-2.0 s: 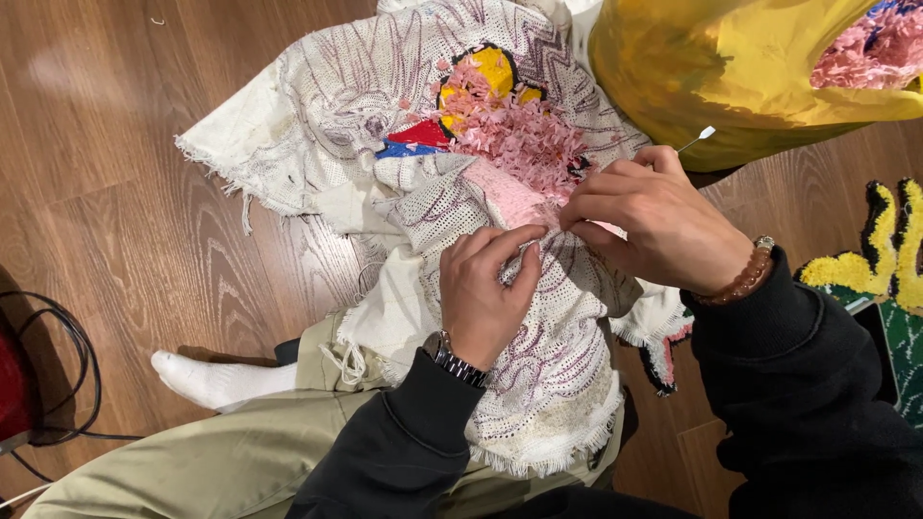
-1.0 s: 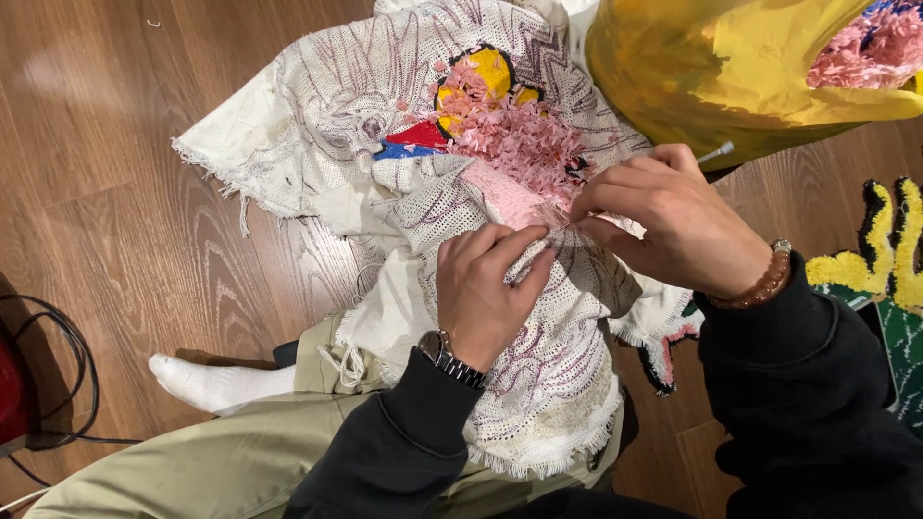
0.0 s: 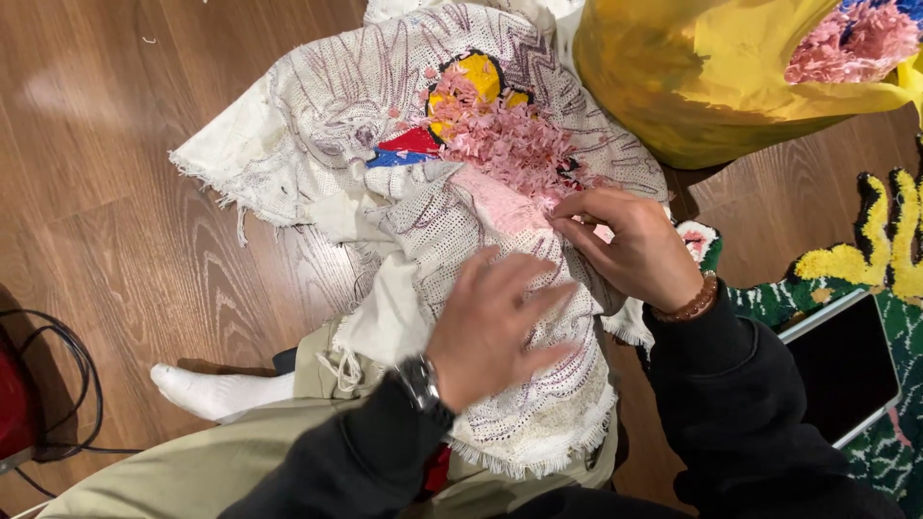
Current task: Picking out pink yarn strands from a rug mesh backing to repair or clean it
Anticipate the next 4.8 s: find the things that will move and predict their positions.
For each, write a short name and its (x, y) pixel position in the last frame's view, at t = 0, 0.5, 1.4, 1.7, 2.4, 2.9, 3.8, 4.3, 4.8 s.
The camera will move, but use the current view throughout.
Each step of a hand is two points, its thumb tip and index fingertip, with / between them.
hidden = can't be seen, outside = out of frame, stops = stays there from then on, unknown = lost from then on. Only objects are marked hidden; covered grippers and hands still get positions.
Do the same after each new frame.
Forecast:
white rug mesh backing with tufted pattern: (440, 216) (435, 230) (441, 234) (441, 235) (434, 232) stops
thin wooden-handled picking tool with white tip: (591, 222) (586, 238) (610, 259) (596, 268) (588, 272) (572, 260) (588, 199) (597, 248) (675, 258)
left hand: (576, 344)/(569, 286) (582, 376)/(571, 364) (556, 273)/(527, 230) (554, 274)/(524, 240) (549, 273)/(521, 244) (543, 276)/(521, 242) (556, 280)/(523, 241) (550, 279)/(532, 229) (544, 276)/(520, 225)
right hand: (564, 225)/(554, 219) (553, 243)/(554, 234) (583, 251)/(577, 236) (572, 264)/(567, 255) (562, 250)/(556, 247) (548, 259)/(537, 238) (552, 202)/(551, 164) (571, 249)/(566, 235) (560, 246)/(557, 245)

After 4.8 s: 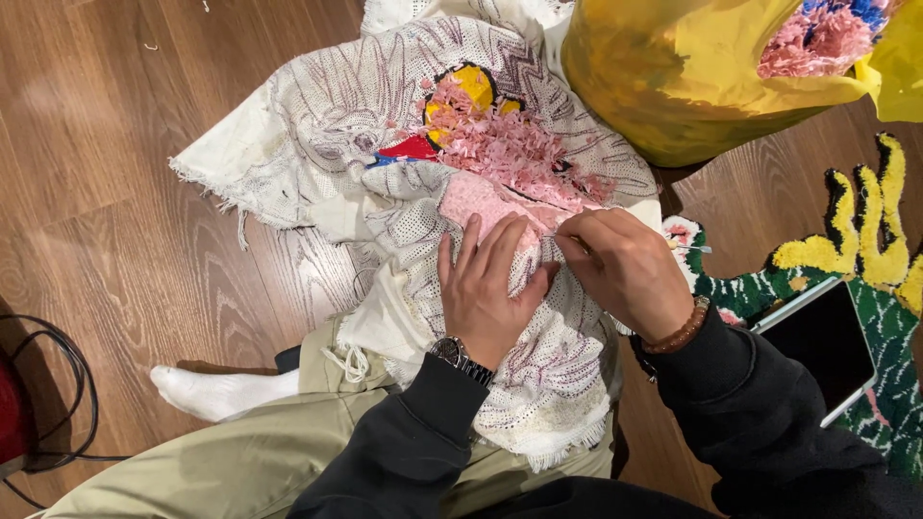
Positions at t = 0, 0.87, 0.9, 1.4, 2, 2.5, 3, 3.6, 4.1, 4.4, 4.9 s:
thin wooden-handled picking tool with white tip: (678, 249) (566, 237) (564, 236) (613, 247) (676, 261) (624, 249) (577, 238) (590, 198) (686, 234) (681, 222) (667, 216)
left hand: (551, 270)/(527, 221) (553, 270)/(528, 234) (552, 269)/(528, 234) (540, 277)/(527, 234) (544, 274)/(528, 232) (548, 274)/(530, 233) (552, 274)/(531, 238) (563, 273)/(560, 227) (554, 277)/(532, 233) (545, 277)/(529, 234) (547, 274)/(525, 243)
right hand: (567, 241)/(564, 239) (564, 243)/(562, 237) (564, 243)/(562, 236) (551, 232)/(549, 230) (568, 247)/(560, 240) (558, 229)/(554, 230) (552, 241)/(549, 228) (569, 209)/(583, 177) (574, 240)/(574, 237) (568, 237)/(577, 242) (559, 230)/(558, 236)

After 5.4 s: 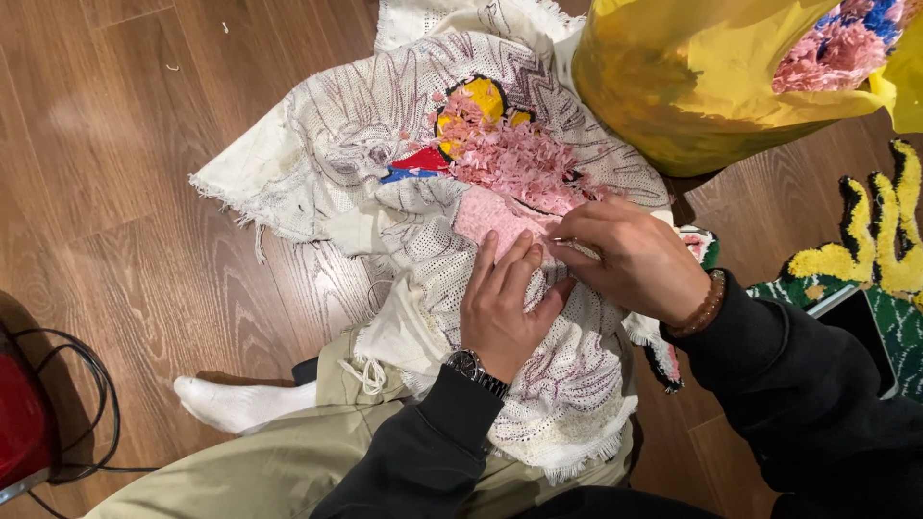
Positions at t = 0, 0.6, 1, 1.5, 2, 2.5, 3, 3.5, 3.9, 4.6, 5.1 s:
thin wooden-handled picking tool with white tip: (676, 219) (672, 211) (676, 213) (681, 215) (671, 218) (677, 224) (681, 260) (686, 251) (683, 245) (679, 228) (680, 222)
left hand: (561, 285)/(540, 249) (569, 288)/(539, 255) (570, 286)/(556, 246) (570, 288)/(547, 254) (564, 284)/(538, 264) (568, 287)/(538, 263) (570, 285)/(538, 260) (557, 271)/(523, 236) (553, 267)/(525, 238) stops
right hand: (563, 252)/(553, 240) (569, 205)/(570, 194) (584, 229)/(581, 220) (578, 245)/(575, 242) (570, 246)/(565, 247) (579, 244)/(573, 241) stops

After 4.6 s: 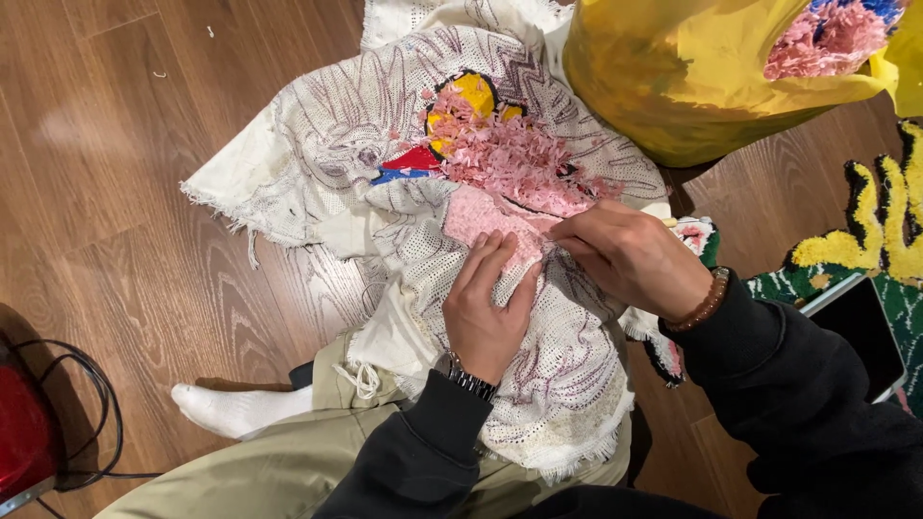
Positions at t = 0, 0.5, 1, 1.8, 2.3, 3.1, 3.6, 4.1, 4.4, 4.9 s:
right hand: (568, 240)/(558, 238) (569, 242)/(556, 238) (561, 235)/(552, 234) (558, 238)/(548, 236) (545, 248)/(533, 228) (545, 229)/(549, 232) (557, 194)/(556, 155) (576, 243)/(567, 231) (574, 245)/(565, 241) (573, 252)/(558, 245)

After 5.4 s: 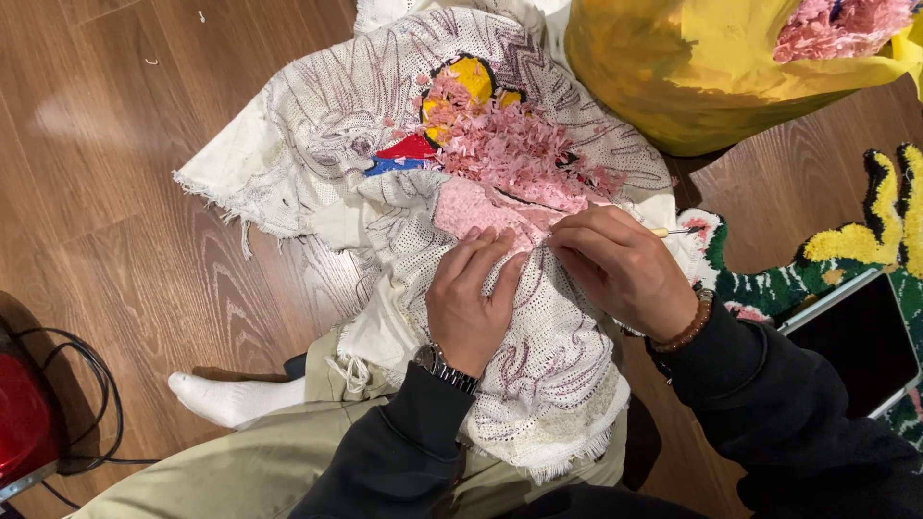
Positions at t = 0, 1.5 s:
thin wooden-handled picking tool with white tip: (659, 232) (660, 265)

